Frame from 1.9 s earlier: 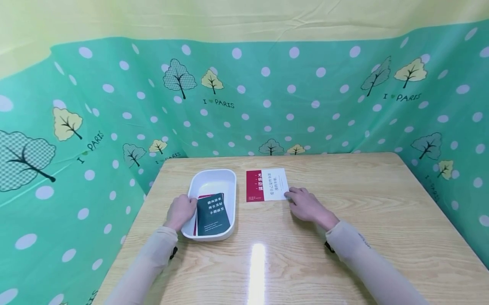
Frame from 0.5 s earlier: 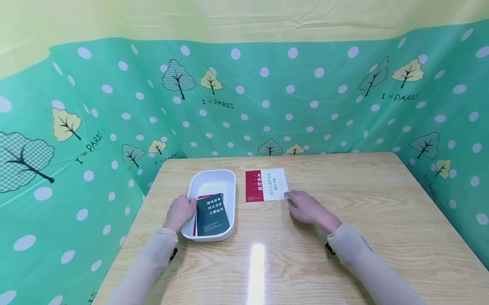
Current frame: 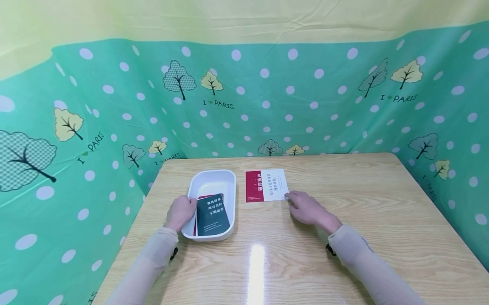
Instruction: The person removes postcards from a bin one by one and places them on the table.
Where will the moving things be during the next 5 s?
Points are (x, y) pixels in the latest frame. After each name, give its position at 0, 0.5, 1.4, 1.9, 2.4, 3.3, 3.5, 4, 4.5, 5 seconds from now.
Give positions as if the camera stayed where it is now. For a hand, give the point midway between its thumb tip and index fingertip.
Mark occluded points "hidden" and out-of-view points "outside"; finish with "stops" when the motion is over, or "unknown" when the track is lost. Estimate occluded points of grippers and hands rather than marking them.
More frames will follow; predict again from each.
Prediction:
right hand: (286, 201) (284, 199) (271, 187) (258, 172) (243, 167) (207, 179) (205, 190) (207, 203) (210, 203) (210, 199)

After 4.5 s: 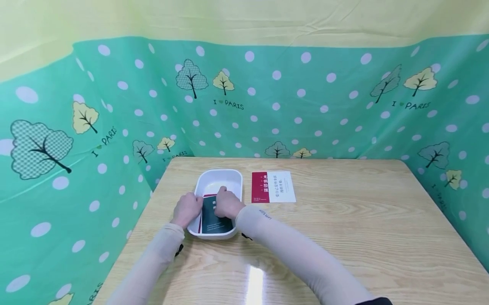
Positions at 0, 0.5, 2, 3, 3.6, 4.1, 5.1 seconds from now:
dark green postcard with small white text: (216, 214) (214, 214) (211, 210) (216, 206) (219, 201) (222, 198) (239, 184)
right hand: (216, 202) (216, 198) (212, 202) (218, 194) (223, 191) (227, 186) (245, 174)

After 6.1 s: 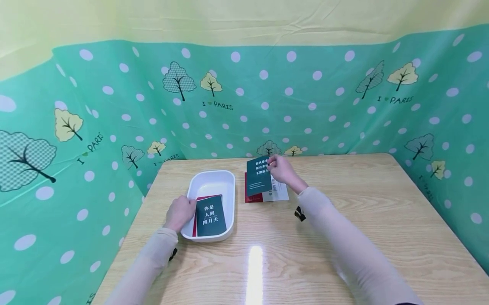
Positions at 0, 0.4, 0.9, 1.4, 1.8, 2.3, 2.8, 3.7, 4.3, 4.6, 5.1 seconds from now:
dark green postcard with small white text: (259, 175) (270, 179) (279, 182) (286, 182) stops
right hand: (265, 166) (278, 170) (288, 171) (294, 174) (296, 175) (294, 176) (296, 178) (293, 181) (294, 192) (295, 197) (281, 205)

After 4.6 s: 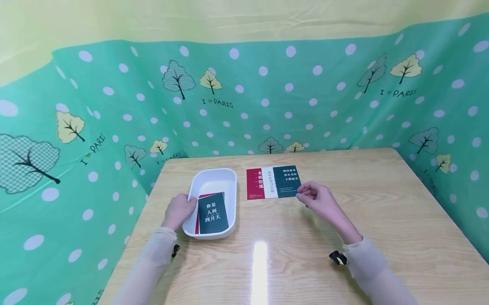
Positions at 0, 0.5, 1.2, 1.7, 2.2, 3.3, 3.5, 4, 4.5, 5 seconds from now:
right hand: (296, 194) (282, 202) (250, 194) (220, 185) (206, 194) (214, 202) (214, 204) (215, 207) (214, 202) (211, 203)

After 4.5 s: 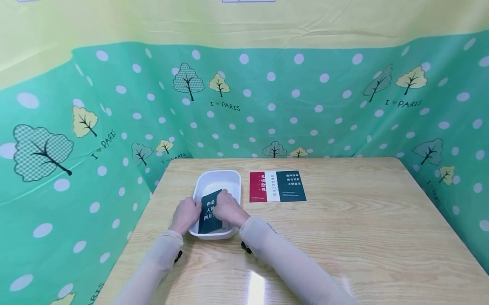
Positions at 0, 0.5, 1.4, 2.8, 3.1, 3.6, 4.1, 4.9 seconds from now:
dark green postcard with large white characters: (211, 212) (209, 210) (211, 206) (233, 190) (237, 188) (248, 185) (257, 184) (274, 184)
right hand: (217, 202) (214, 204) (215, 198) (239, 183) (244, 182) (255, 179) (264, 178) (283, 178)

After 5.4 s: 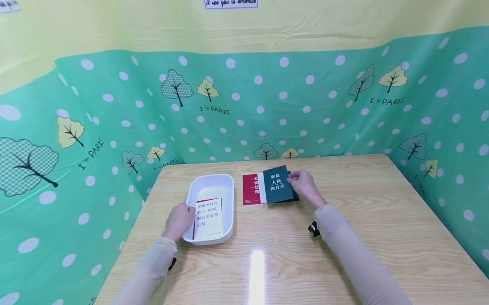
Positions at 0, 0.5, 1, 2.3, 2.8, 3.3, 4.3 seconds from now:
dark green postcard with large white characters: (278, 184) (289, 184) (297, 183) stops
right hand: (287, 179) (299, 179) (307, 178) (307, 178) stops

